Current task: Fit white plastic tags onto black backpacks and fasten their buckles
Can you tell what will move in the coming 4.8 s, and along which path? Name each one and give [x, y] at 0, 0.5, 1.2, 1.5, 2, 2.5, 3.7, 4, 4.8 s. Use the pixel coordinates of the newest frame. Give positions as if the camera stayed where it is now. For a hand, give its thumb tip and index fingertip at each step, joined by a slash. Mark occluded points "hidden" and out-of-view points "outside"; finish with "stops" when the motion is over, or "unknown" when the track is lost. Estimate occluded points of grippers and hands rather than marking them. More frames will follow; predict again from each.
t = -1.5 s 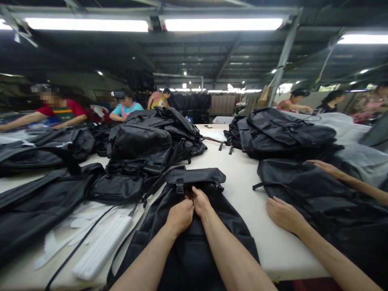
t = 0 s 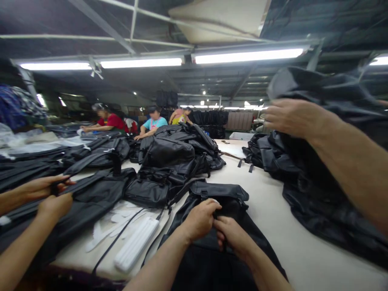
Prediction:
black backpack with flap and buckles: [215, 242] [218, 239] [217, 241] [217, 239] [216, 241] [217, 239] [224, 237] [222, 235] [218, 232]
small white plastic tag: [215, 201] hidden hidden hidden hidden [221, 227] hidden hidden hidden
left hand: [213, 215]/[224, 211] [218, 210]/[221, 215] [220, 216]/[226, 213] [226, 214]/[228, 209] [229, 220]/[227, 211] [224, 213]/[224, 220] [219, 202]/[216, 196] [212, 209]/[211, 200] [207, 210]/[214, 207]
right hand: [212, 220]/[215, 228] [251, 194]/[249, 192] [223, 206]/[222, 203] [224, 197]/[222, 195] [225, 194]/[225, 192] [229, 201]/[229, 198] [242, 224]/[239, 226] [237, 191]/[234, 191] unknown

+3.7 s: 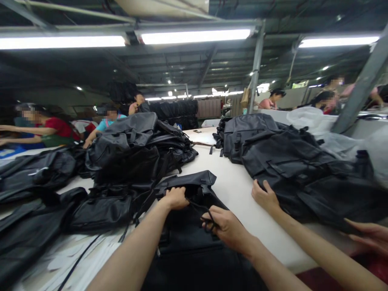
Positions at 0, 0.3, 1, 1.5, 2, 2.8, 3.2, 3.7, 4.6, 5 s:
black backpack with flap and buckles: [194, 238] [192, 237] [185, 238] [184, 232] [188, 224] [187, 229] [184, 232] [186, 232] [186, 236] [189, 228]
left hand: [189, 200]/[186, 193] [182, 209]/[181, 200] [171, 217]/[179, 211] [169, 216]/[176, 210] [172, 206]/[177, 205] [170, 213]/[177, 210] [171, 209]/[176, 206] [179, 226]/[181, 220] [157, 213]/[159, 207] [162, 202]/[164, 206]
right hand: [207, 222]/[205, 224] [200, 187]/[198, 187] unknown

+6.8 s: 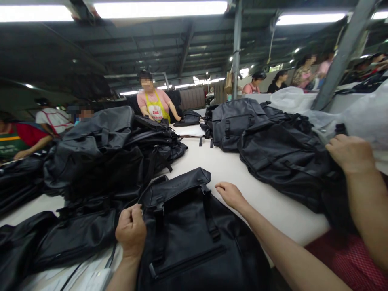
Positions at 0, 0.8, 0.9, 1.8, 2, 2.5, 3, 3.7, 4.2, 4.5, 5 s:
black backpack with flap and buckles: [191, 236] [191, 222] [191, 222] [188, 215] [191, 216] [190, 227] [189, 235] [188, 274] [191, 282] [192, 272] [192, 261]
left hand: [140, 207]/[144, 206] [192, 193]/[188, 191] [192, 193]/[188, 190] [186, 193]/[187, 190] [188, 190]/[187, 189] [189, 191]/[189, 188] [192, 208]/[190, 197] [132, 246]/[140, 242] [141, 270]/[148, 256] [150, 228]/[158, 220] [162, 231]/[167, 223]
right hand: [216, 187]/[212, 188] [200, 180]/[194, 182] [198, 182]/[193, 184] [189, 181]/[188, 181] [199, 178]/[200, 181] [198, 185]/[198, 189] [207, 191]/[204, 191] [198, 212]/[195, 212] [164, 215]/[168, 218] [168, 226]/[167, 220] [166, 228]/[172, 231]

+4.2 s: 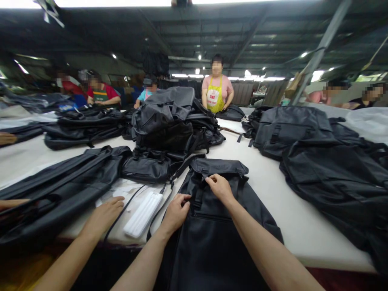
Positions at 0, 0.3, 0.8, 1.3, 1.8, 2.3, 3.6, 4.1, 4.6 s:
black backpack with flap and buckles: [217, 226] [219, 222] [218, 217] [218, 217] [221, 221] [219, 221] [224, 222] [220, 222] [223, 222]
left hand: [187, 201]/[192, 197] [197, 181]/[201, 179] [201, 188]/[204, 185] [200, 184]/[205, 182] [204, 181]/[206, 187] [205, 181]/[205, 187] [196, 177]/[201, 182] [205, 183]/[202, 180] [202, 178]/[202, 182]
right hand: [207, 177]/[208, 181] [209, 185]/[208, 182] [205, 187]/[209, 191] [206, 188]/[208, 192] [213, 196]/[208, 195] [198, 204]/[197, 203] [207, 239]/[199, 240] [256, 200]/[251, 199] [209, 239]/[196, 218]

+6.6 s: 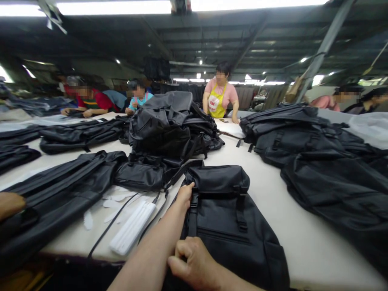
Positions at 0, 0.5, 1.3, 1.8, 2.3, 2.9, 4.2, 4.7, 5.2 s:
black backpack with flap and buckles: [221, 230] [221, 237] [212, 239] [216, 238] [213, 234] [212, 238] [210, 240] [210, 238] [208, 242]
right hand: [174, 259]/[182, 266] [167, 284]/[174, 287] [249, 224]/[243, 220] [253, 192]/[250, 199] [238, 199]/[243, 208] [269, 183]/[265, 186] [240, 241]/[233, 231] unknown

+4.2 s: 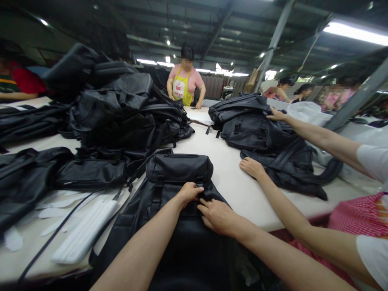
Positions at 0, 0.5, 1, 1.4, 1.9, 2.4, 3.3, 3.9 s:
black backpack with flap and buckles: [176, 222] [176, 221] [176, 225] [175, 222] [178, 222] [177, 226] [175, 239] [179, 231]
small white plastic tag: hidden hidden hidden hidden hidden hidden [118, 208] [168, 208]
left hand: [206, 188]/[201, 191] [204, 189]/[201, 191] [204, 186]/[201, 188] [203, 186]/[200, 188] [203, 186]/[200, 189] [204, 187]/[201, 189] [115, 200]/[117, 199] [159, 193]/[152, 190]

